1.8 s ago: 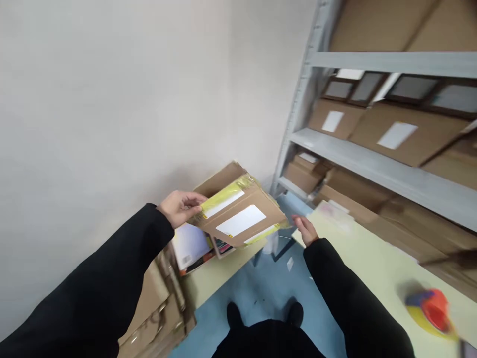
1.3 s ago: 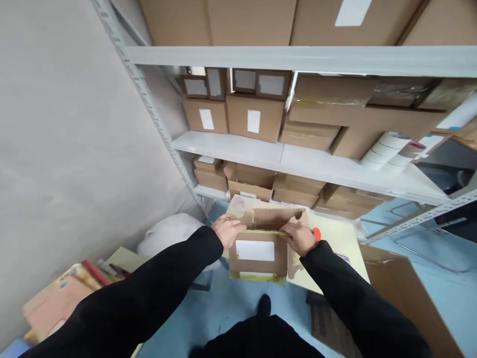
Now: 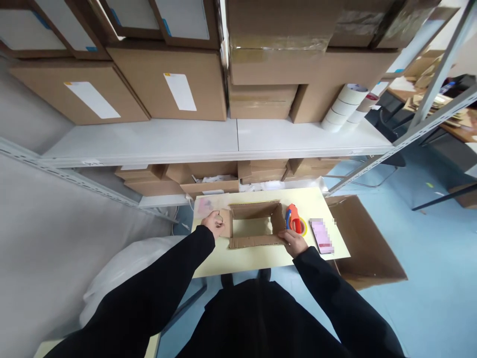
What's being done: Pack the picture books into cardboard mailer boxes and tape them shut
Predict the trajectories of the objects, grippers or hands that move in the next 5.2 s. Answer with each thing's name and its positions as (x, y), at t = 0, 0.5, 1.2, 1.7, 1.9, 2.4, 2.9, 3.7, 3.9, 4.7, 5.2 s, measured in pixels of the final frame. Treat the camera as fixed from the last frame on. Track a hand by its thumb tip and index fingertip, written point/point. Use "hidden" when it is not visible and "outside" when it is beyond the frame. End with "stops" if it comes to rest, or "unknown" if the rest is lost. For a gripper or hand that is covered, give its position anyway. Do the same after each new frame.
small cardboard box with white labels: (255, 226) (260, 225) (260, 226) (260, 225) (259, 224) (255, 223) (254, 223) (254, 224) (253, 227) (254, 235) (252, 237)
left hand: (225, 226)/(222, 214) (230, 227)/(226, 218) (238, 237)/(235, 220) (237, 254)/(239, 223) (231, 242)/(240, 225) (240, 242)/(239, 225) (239, 240)/(236, 229) (233, 230)/(232, 228) (232, 231)/(229, 226) (232, 243)/(228, 235) (231, 243)/(224, 231)
right hand: (284, 237)/(277, 237) (285, 244)/(284, 236) (284, 244)/(284, 236) (282, 243)/(282, 236) (280, 241)/(278, 232) (279, 232)/(276, 227) (273, 229)/(275, 215) (272, 223)/(278, 200) (270, 225)/(269, 200) (272, 237)/(267, 223) (269, 232)/(265, 227)

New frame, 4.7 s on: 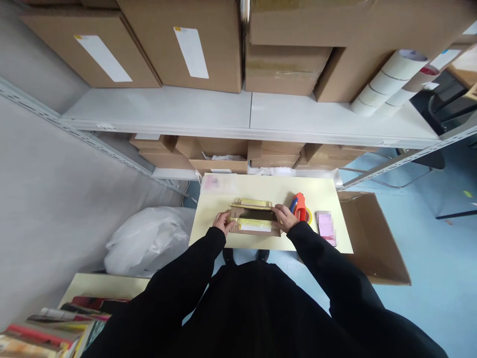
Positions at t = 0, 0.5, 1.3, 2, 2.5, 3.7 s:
orange and blue tape dispenser: (300, 208) (300, 208) (300, 208) (299, 206) (298, 205) (245, 207)
left hand: (233, 222)/(230, 213) (232, 221)/(227, 209) (241, 229)/(241, 211) (248, 226)/(241, 208) (252, 229)/(241, 209) (230, 197)/(234, 201)
right hand: (273, 222)/(269, 208) (271, 216)/(268, 211) (272, 216)/(268, 207) (293, 213)/(294, 212) (285, 212)/(292, 214) (260, 206)/(266, 211)

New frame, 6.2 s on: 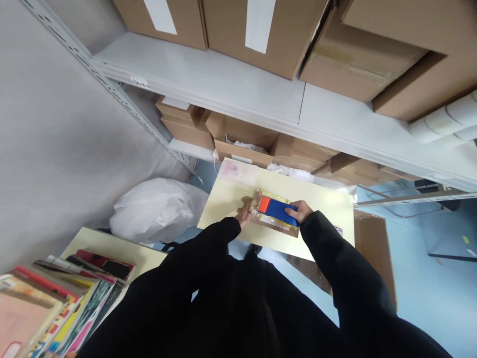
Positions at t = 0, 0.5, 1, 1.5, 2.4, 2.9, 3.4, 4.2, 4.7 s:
small cardboard box with white labels: (274, 216) (276, 216) (279, 216) (281, 212) (284, 209) (287, 208) (288, 209) (286, 209) (283, 208)
orange and blue tape dispenser: (278, 210) (279, 209) (286, 211) (305, 218) (332, 233) (329, 229) (343, 238) (317, 221) (330, 220)
left hand: (256, 221)/(251, 205) (261, 228)/(268, 225) (263, 221)/(268, 219) (263, 219)/(268, 218) (265, 216)/(268, 216) (276, 226)/(289, 194) (275, 225)/(285, 192) (277, 220)/(287, 193) (274, 222)/(283, 193)
right hand: (286, 210)/(289, 215) (284, 209)/(289, 214) (288, 210)/(292, 214) (308, 218)/(311, 222) (338, 236)/(342, 241) (334, 232)/(340, 237) (347, 240)/(351, 246) (316, 219)/(321, 219) (328, 217)/(336, 221)

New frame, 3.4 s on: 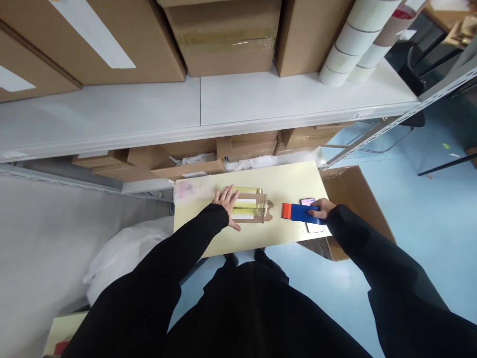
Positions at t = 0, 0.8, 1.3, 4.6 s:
small cardboard box with white labels: (245, 207) (243, 208) (239, 209) (237, 229)
orange and blue tape dispenser: (302, 213) (271, 208) (285, 201) (282, 192)
left hand: (238, 229)/(237, 191) (238, 223)/(237, 192) (235, 227)/(233, 194) (196, 223)/(196, 226)
right hand: (308, 212)/(314, 216) (271, 207)/(278, 203) (282, 199)/(293, 198) (269, 213)/(272, 215)

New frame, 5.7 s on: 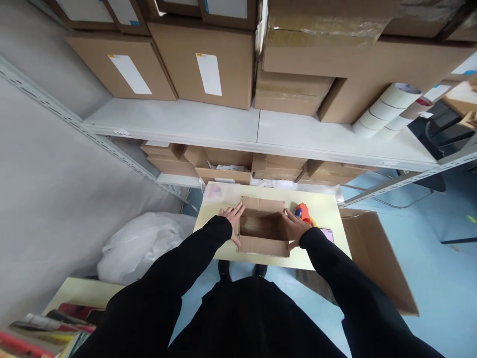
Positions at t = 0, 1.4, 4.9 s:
pink item in clear plastic wrap: (219, 192) (219, 191) (254, 223)
left hand: (241, 244)/(245, 207) (212, 193)/(206, 191) unknown
right hand: (287, 246)/(281, 213) (284, 241)/(279, 210) (268, 228)/(271, 220)

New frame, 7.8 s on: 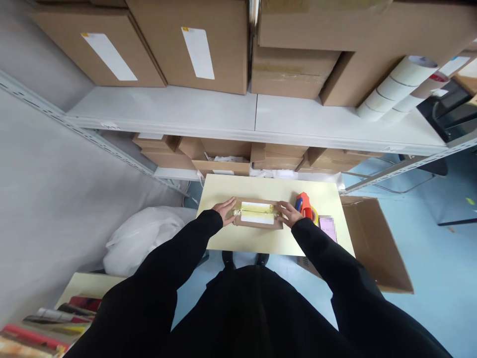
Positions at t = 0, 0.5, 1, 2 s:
left hand: (233, 217)/(237, 200) (237, 219)/(238, 201) (261, 237)/(262, 213) (262, 225)/(261, 210)
right hand: (279, 217)/(275, 206) (278, 225)/(279, 205) (274, 229)/(275, 207) (292, 213)/(299, 213)

